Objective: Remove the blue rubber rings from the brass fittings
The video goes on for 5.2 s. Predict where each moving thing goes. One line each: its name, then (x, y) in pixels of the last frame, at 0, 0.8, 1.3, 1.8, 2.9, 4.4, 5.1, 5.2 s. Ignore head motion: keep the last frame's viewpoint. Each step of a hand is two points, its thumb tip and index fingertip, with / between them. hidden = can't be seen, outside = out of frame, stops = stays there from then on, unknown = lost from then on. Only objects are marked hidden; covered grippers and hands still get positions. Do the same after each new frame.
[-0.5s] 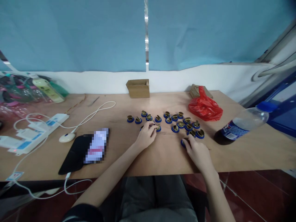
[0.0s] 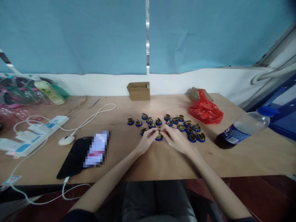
left hand: (160, 132)/(163, 131) (155, 131)/(154, 128) (155, 132)/(156, 130) (156, 134)/(159, 133) (156, 138)/(158, 134) (155, 138)/(155, 135) stops
right hand: (162, 132)/(162, 135) (157, 137)/(157, 132) (157, 139)/(157, 136) (159, 139)/(159, 136) stops

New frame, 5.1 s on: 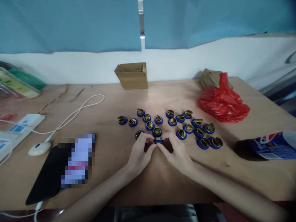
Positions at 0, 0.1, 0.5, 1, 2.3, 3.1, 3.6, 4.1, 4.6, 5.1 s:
brass fitting: (158, 141) (158, 141) (158, 141) (157, 141) (158, 146) (160, 149) (159, 148) (159, 148) (160, 142) (161, 138)
blue rubber ring: (158, 141) (158, 141) (158, 141) (157, 141) (157, 145) (159, 148) (158, 147) (159, 147) (158, 149) (155, 149)
left hand: (153, 143)/(153, 141) (153, 143)/(153, 141) (153, 143)/(153, 142) (153, 143)/(152, 142) (154, 147)/(152, 145) (156, 150)/(154, 149) (155, 149)/(153, 148) (156, 149)/(153, 148) (157, 145)/(154, 145) (154, 146)/(154, 145)
right hand: (160, 143)/(161, 141) (160, 143)/(162, 141) (161, 144)/(161, 141) (160, 144)/(162, 141) (154, 152)/(163, 147) (153, 158)/(166, 150) (153, 155)/(166, 149) (152, 152)/(167, 151) (159, 142)/(165, 146) (163, 140)/(165, 137)

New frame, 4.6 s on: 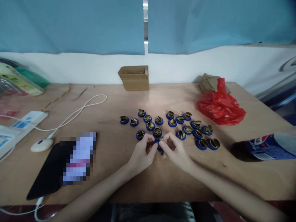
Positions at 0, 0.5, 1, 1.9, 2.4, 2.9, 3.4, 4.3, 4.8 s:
brass fitting: (160, 141) (161, 138) (157, 143) (159, 146) (161, 147) (161, 149) (149, 142) (148, 145) (147, 146)
brass fitting: (141, 134) (141, 134) (141, 134) (141, 134) (141, 134) (141, 134) (141, 134) (138, 130) (136, 128)
blue rubber ring: (141, 136) (141, 136) (141, 136) (141, 136) (141, 136) (141, 136) (141, 136) (138, 131) (137, 129)
left hand: (157, 144)/(154, 144) (155, 145)/(154, 145) (159, 148)/(160, 136) (160, 152)/(165, 139) (162, 154)/(165, 141) (163, 154)/(162, 146) (153, 141)/(151, 139) (149, 138)/(146, 137) (139, 130)/(138, 123)
right hand: (160, 141)/(165, 145) (163, 139)/(165, 136) (160, 146)/(162, 143) (162, 149)/(167, 150) (163, 152)/(169, 152) (173, 132)/(172, 134) (168, 134)/(168, 135) (165, 150)/(160, 147) (167, 168)/(158, 167)

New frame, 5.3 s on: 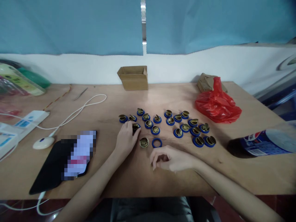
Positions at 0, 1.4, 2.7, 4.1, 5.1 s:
brass fitting: (136, 127) (156, 139) (157, 140) (157, 136) (155, 138)
blue rubber ring: (136, 128) (156, 137) (157, 141) (157, 137) (155, 137)
left hand: (139, 128)/(136, 125) (155, 143)/(158, 137) (155, 145)/(158, 136) (153, 141)/(154, 136) (152, 142)/(150, 138)

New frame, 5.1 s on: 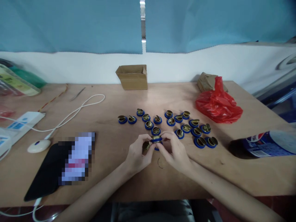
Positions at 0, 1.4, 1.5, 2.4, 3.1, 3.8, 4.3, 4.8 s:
brass fitting: (156, 140) (167, 131) (165, 134) (158, 138) (157, 141) (156, 142) (157, 143) (155, 141)
blue rubber ring: (156, 139) (163, 155) (164, 162) stops
left hand: (152, 143)/(151, 140) (163, 155)/(164, 153) (165, 157)/(166, 157) (153, 141)/(156, 145) (157, 145)/(153, 144) (157, 145)/(158, 135) (157, 146)/(160, 137) (156, 144)/(156, 135)
right hand: (159, 144)/(160, 139) (169, 126)/(170, 133) (168, 128)/(169, 135) (159, 148)/(157, 146) (163, 141)/(160, 140) (159, 140)/(160, 147) (159, 141)/(163, 149) (163, 133)/(164, 141)

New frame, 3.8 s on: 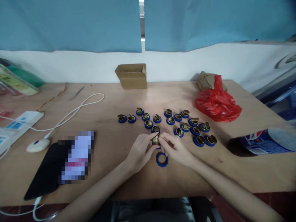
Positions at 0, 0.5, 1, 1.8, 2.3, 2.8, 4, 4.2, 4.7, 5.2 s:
brass fitting: (155, 141) (157, 142) (155, 139) (153, 135) (138, 132) stops
brass fitting with blue ring: (179, 132) (179, 132) (179, 132) (179, 132) (179, 132) (179, 132) (155, 137) (156, 137) (156, 138) (157, 142)
thin wire clip: hidden hidden hidden (163, 141) (171, 160) (172, 163) stops
left hand: (156, 143)/(157, 133) (157, 145)/(159, 135) (156, 143)/(156, 134) (153, 138)/(152, 134) (141, 132)/(138, 130) (139, 132)/(137, 131) (153, 141)/(156, 136) (152, 141)/(156, 135) (155, 143)/(159, 134) (156, 146)/(159, 135)
right hand: (159, 139)/(160, 145) (159, 140)/(163, 147) (163, 132)/(163, 139) (162, 143)/(165, 147) (174, 157)/(176, 162) (172, 133)/(175, 137) (162, 144)/(160, 136) (161, 142)/(161, 133) (160, 143)/(160, 135) (161, 143)/(161, 139)

